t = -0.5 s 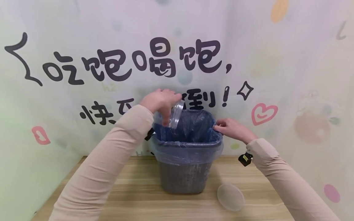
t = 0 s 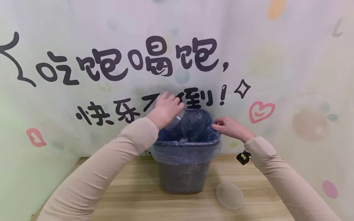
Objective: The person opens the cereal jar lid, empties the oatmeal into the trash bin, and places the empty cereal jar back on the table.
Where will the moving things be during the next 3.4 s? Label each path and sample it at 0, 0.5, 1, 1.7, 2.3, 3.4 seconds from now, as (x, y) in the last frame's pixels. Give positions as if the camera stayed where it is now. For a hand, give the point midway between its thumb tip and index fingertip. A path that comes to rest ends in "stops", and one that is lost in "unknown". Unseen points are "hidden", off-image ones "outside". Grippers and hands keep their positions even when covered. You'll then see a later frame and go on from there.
clear plastic jar: (171, 114) (168, 108) (150, 108) (128, 141) (136, 176) hidden
left hand: (174, 108) (167, 107) (148, 109) (128, 140) (136, 172) unknown

